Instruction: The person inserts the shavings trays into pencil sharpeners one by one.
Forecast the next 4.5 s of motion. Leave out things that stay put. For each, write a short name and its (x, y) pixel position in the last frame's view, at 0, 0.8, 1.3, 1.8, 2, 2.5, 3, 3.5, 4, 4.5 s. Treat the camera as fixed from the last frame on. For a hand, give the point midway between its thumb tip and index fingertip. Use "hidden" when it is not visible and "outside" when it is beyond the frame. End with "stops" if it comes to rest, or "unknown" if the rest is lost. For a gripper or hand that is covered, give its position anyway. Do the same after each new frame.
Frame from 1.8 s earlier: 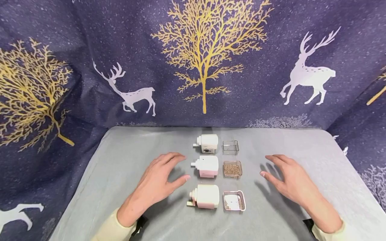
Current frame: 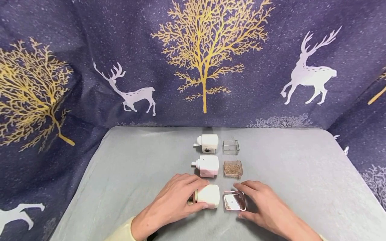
clear pink shavings tray: (235, 202) (235, 202) (233, 202) (230, 200) (228, 200) (227, 201) (226, 201) stops
right hand: (236, 201) (239, 204) (236, 204) (233, 203) (231, 202) (229, 203) (227, 203) (225, 203) stops

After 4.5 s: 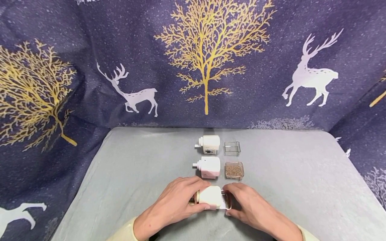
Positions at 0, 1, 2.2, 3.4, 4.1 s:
right hand: (224, 202) (221, 204) (219, 203) (216, 204) (215, 205)

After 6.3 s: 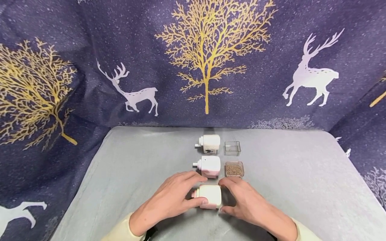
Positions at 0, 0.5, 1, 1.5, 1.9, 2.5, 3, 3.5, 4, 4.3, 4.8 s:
left hand: (206, 192) (203, 185) (199, 174) (200, 166) (204, 164) stops
right hand: (219, 198) (227, 185) (234, 174) (235, 169) (235, 167) (235, 168) stops

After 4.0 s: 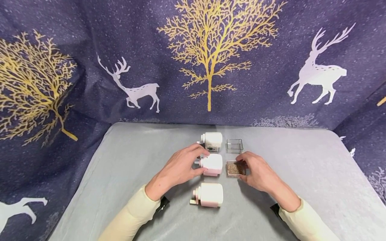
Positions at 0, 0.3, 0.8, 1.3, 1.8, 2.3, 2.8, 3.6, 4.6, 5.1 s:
clear tray full of brown shavings: (236, 169) (236, 169) (234, 169) (232, 169) (230, 170) (228, 170) (228, 169) stops
right hand: (239, 170) (238, 169) (236, 169) (233, 170) (231, 170) (228, 170) (227, 170) (223, 171) stops

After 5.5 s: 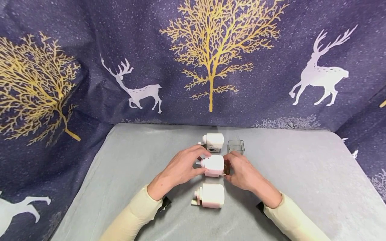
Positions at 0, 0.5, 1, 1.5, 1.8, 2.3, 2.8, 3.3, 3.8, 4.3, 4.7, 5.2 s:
left hand: (209, 164) (209, 164) (209, 164) (209, 164) (209, 164) (209, 164) (209, 164) (209, 164) (209, 163) (207, 158) (206, 154) (203, 146)
right hand: (225, 171) (223, 172) (222, 172) (221, 172) (220, 172) (219, 171) (220, 170) (219, 170) (219, 171) (228, 162) (235, 155) (243, 147)

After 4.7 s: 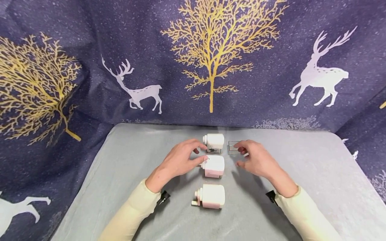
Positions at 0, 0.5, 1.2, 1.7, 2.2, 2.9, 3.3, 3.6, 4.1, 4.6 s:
empty clear gray shavings tray: (233, 147) (233, 147) (233, 147) (237, 147) (237, 147) (231, 147) (230, 147) (229, 147) (227, 146) (225, 146)
left hand: (206, 154) (203, 146) (208, 139) stops
right hand: (236, 156) (243, 148) (243, 146) (242, 147) (242, 148) (236, 148) (234, 148) (232, 147) (228, 147) (225, 146)

